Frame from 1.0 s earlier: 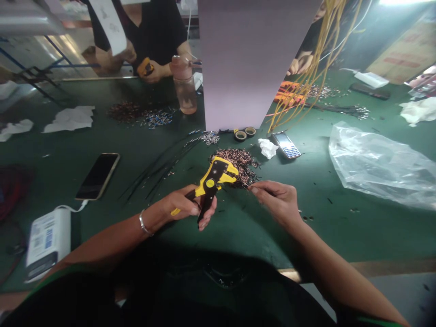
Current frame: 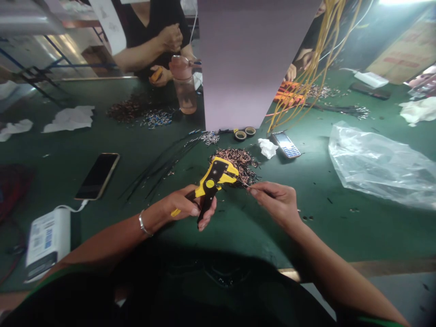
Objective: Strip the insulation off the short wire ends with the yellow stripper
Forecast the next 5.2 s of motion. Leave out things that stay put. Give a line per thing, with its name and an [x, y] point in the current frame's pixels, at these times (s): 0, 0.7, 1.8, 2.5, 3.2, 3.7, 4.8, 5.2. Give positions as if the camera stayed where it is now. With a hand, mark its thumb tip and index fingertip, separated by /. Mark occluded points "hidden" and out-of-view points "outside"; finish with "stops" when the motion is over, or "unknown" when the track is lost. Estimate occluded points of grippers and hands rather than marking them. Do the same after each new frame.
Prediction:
yellow and black wire stripper: [210, 184] [210, 185] [210, 183] [203, 170] [204, 170] [207, 176] [218, 194] [219, 195]
short black wire: [251, 187] [250, 188] [249, 187] [248, 185] [250, 185] [248, 187] [250, 197] [251, 198]
left hand: [197, 216]/[214, 210] [197, 217]/[213, 211] [203, 215]/[210, 211] [199, 202]/[208, 196] [191, 182]/[216, 183] [195, 207]/[222, 188] [209, 208]/[219, 182] [209, 209]/[219, 184]
right hand: [252, 191]/[247, 192] [252, 191]/[247, 192] [251, 190]/[246, 191] [251, 188]/[246, 189] [251, 187]/[246, 189] [250, 191]/[244, 192] [235, 199]/[234, 200] [236, 200]/[234, 201]

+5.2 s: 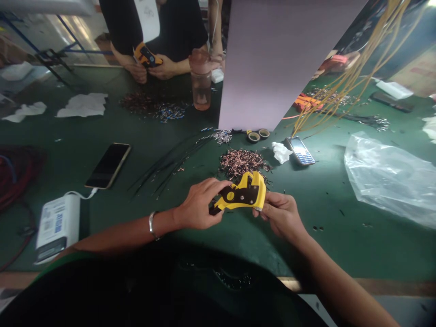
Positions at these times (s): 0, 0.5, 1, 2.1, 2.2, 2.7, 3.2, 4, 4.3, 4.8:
yellow and black wire stripper: [232, 196] [231, 196] [231, 197] [225, 187] [224, 186] [221, 183] [227, 183] [227, 189] stops
short black wire: [266, 203] [264, 203] [263, 204] [248, 197] [250, 195] [253, 193] [260, 190] stops
left hand: [220, 209]/[233, 184] [220, 209]/[230, 189] [219, 208]/[228, 193] [222, 208]/[223, 199] [224, 211]/[226, 197] [216, 215]/[232, 193] [205, 216]/[235, 200] [203, 220]/[236, 209] [204, 220]/[235, 210] [206, 220]/[232, 212]
right hand: [251, 203]/[248, 204] [251, 204]/[249, 208] [250, 205]/[254, 215] [249, 201]/[245, 200] [251, 199]/[246, 197] [254, 196]/[251, 198] [261, 194]/[257, 195] stops

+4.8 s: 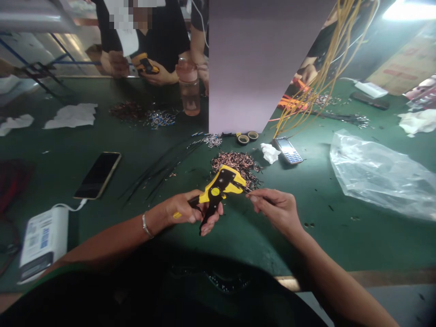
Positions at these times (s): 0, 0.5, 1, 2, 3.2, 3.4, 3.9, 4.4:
left hand: [195, 225]/[222, 215] [195, 224]/[220, 215] [197, 223]/[217, 215] [206, 226]/[215, 218] [208, 223]/[219, 215] [210, 224]/[221, 214] [216, 220]/[220, 214] [214, 218]/[215, 212]

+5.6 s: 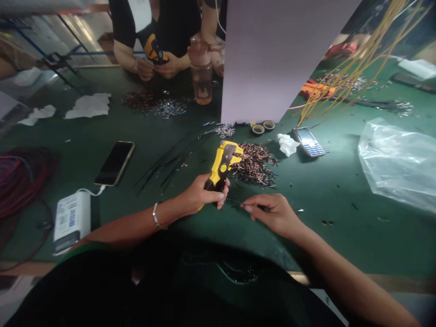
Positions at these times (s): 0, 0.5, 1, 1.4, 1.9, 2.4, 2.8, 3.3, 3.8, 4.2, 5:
yellow and black wire stripper: [221, 171] [218, 168] [222, 169] [225, 174] stops
short black wire: [245, 204] [250, 199] [258, 185] [258, 185] [254, 182] [245, 183] [245, 183] [244, 183] [243, 184] [242, 185] [259, 175]
left hand: [228, 198]/[228, 187] [224, 197]/[225, 185] [215, 201]/[235, 183] [217, 207]/[238, 186] [218, 209]/[238, 187] [222, 210]/[236, 188] [223, 206]/[230, 189] [224, 205]/[229, 191] [226, 202]/[227, 193] [225, 200]/[222, 193] [211, 199]/[234, 201]
right hand: [245, 206]/[240, 211] [252, 202]/[247, 205] [264, 189]/[256, 190] [263, 189]/[255, 189] [258, 186]/[248, 189] [250, 188]/[240, 196] [250, 188]/[239, 192] [249, 188]/[238, 194] [247, 189]/[238, 196] [245, 191]/[236, 193] [262, 177]/[255, 180]

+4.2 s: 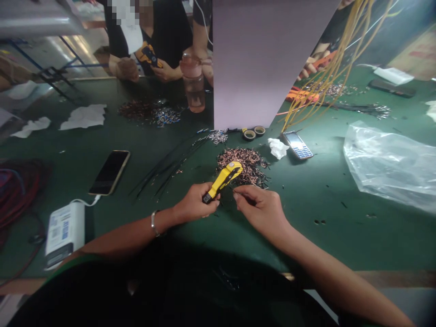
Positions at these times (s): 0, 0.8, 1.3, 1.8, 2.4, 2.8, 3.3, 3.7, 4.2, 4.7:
short black wire: [235, 190] [250, 179] [249, 180] [248, 181] [248, 181] [248, 181] [249, 181] [248, 180] [249, 180] [253, 181]
left hand: [219, 205]/[217, 198] [204, 204]/[227, 205] [207, 205]/[228, 204] [210, 205]/[226, 205] [210, 210]/[224, 207] [211, 210]/[223, 207] [211, 213]/[221, 210] [215, 214]/[221, 209] [214, 215]/[220, 210] [212, 213]/[219, 206]
right hand: [238, 195]/[230, 198] [253, 181]/[247, 184] [251, 182]/[245, 186] [250, 183]/[245, 186] [251, 184]/[245, 186] [251, 184]/[245, 186] [252, 184]/[245, 186] [249, 184]/[245, 186] [253, 182]/[248, 186] [252, 182]/[249, 184]

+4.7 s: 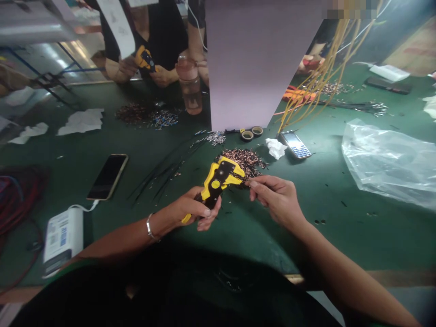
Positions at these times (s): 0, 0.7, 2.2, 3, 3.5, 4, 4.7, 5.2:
yellow and black wire stripper: [215, 185] [208, 174] [210, 180] [217, 193] [225, 199] [223, 199] stops
short black wire: [248, 182] [251, 180] [244, 185] [234, 193] [241, 209] [245, 208] [252, 201] [247, 199]
left hand: [207, 216]/[214, 209] [198, 202]/[219, 193] [203, 212]/[227, 191] [215, 221]/[225, 205] [212, 214]/[224, 189] [212, 214]/[221, 192] [212, 214]/[221, 195] [211, 212]/[217, 202]
right hand: [247, 183]/[244, 185] [251, 182]/[247, 189] [248, 187]/[243, 195] [237, 196]/[232, 203] [232, 202]/[236, 208] [236, 205]/[238, 207] [234, 203]/[238, 211] [233, 202]/[238, 210]

